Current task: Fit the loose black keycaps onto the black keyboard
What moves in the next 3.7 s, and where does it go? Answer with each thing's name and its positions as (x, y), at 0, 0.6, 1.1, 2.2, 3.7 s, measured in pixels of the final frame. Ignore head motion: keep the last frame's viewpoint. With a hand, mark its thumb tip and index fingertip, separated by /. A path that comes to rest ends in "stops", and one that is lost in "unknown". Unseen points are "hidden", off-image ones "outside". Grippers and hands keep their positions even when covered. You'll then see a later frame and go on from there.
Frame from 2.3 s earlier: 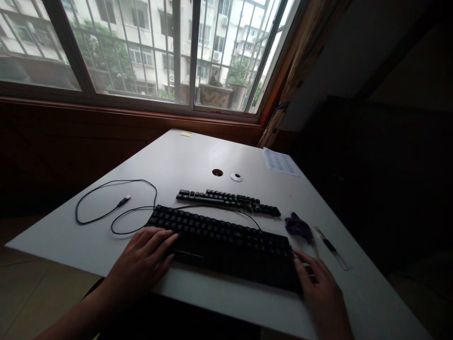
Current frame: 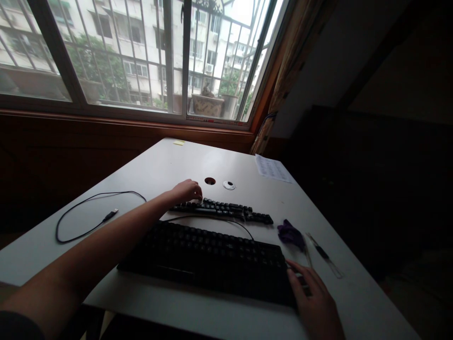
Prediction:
black keycap: (200, 199) (191, 196) (180, 228) (173, 253) (172, 254)
left hand: (201, 198)/(201, 199) (195, 195)/(193, 195) (180, 229)/(183, 228) (171, 250)/(178, 247) (170, 250)/(176, 249)

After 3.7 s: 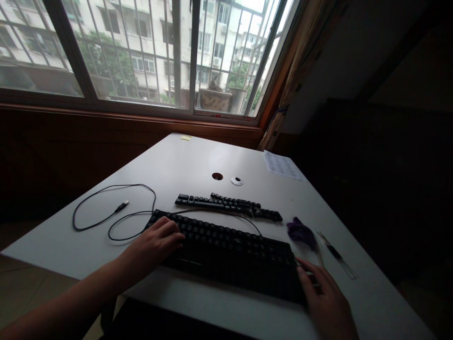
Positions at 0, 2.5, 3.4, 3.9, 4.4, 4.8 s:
left hand: (178, 242)/(184, 241) (167, 242)/(175, 237) (159, 240)/(167, 230) stops

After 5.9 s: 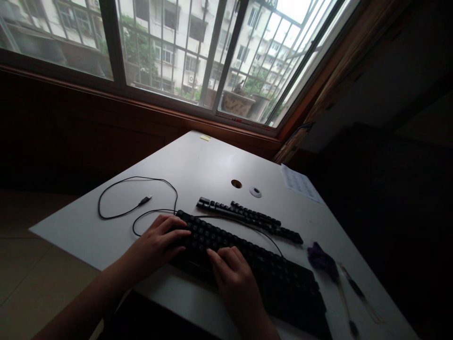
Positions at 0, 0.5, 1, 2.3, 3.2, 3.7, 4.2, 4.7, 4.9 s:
black keycap: (232, 203) (232, 203) (232, 203) (232, 203) (234, 203) (224, 204) (216, 252) stops
right hand: (215, 260)/(207, 252) (214, 262)/(206, 253) (213, 261)/(206, 253) (229, 241)/(223, 237) (234, 203)/(234, 201) (225, 203)/(224, 202) (218, 257)/(217, 251) stops

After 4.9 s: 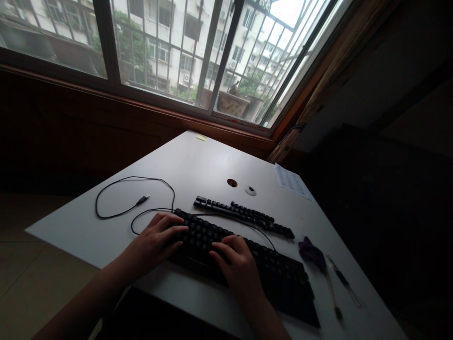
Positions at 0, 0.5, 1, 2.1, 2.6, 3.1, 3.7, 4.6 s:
left hand: (178, 240)/(188, 230) (178, 240)/(188, 230) (178, 239)/(188, 230) (179, 242)/(191, 239) (195, 256)/(207, 248) (200, 264)/(210, 249) (200, 263)/(210, 249) (197, 262)/(212, 251)
right hand: (215, 252)/(213, 246) (215, 251)/(213, 246) (214, 252)/(211, 248) (220, 254)/(213, 252) (223, 253)/(218, 253) (219, 258)/(211, 251) (217, 267)/(212, 249) (219, 266)/(213, 250)

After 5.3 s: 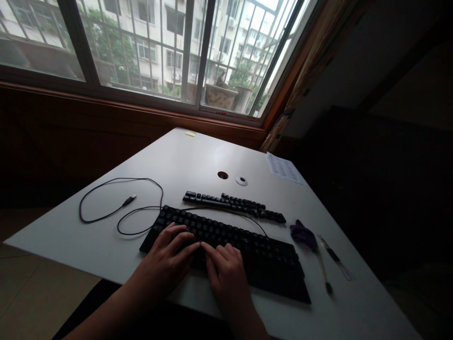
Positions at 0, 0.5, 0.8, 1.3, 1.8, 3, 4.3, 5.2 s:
black keycap: (223, 195) (223, 195) (223, 195) (223, 195) (223, 195) (223, 195) (224, 192) (211, 225)
left hand: (187, 254)/(201, 245) (181, 251)/(192, 242) (168, 237)/(176, 227) (156, 228)/(157, 209) (158, 229)/(160, 212) (159, 230)/(161, 213) stops
right hand: (210, 256)/(200, 245) (209, 256)/(201, 242) (208, 256)/(200, 242) (208, 256)/(200, 242) (207, 256)/(199, 242) (208, 256)/(200, 242) (225, 194)/(222, 190) (213, 226)/(211, 224)

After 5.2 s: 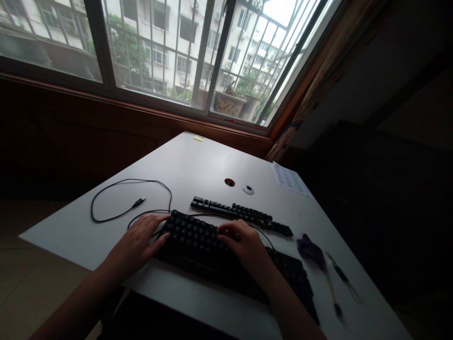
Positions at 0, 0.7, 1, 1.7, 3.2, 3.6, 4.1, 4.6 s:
black keycap: (219, 233) (214, 253) (215, 254) stops
right hand: (221, 235)/(219, 232) (217, 255)/(214, 254) (219, 256)/(215, 253) (219, 256)/(216, 258) stops

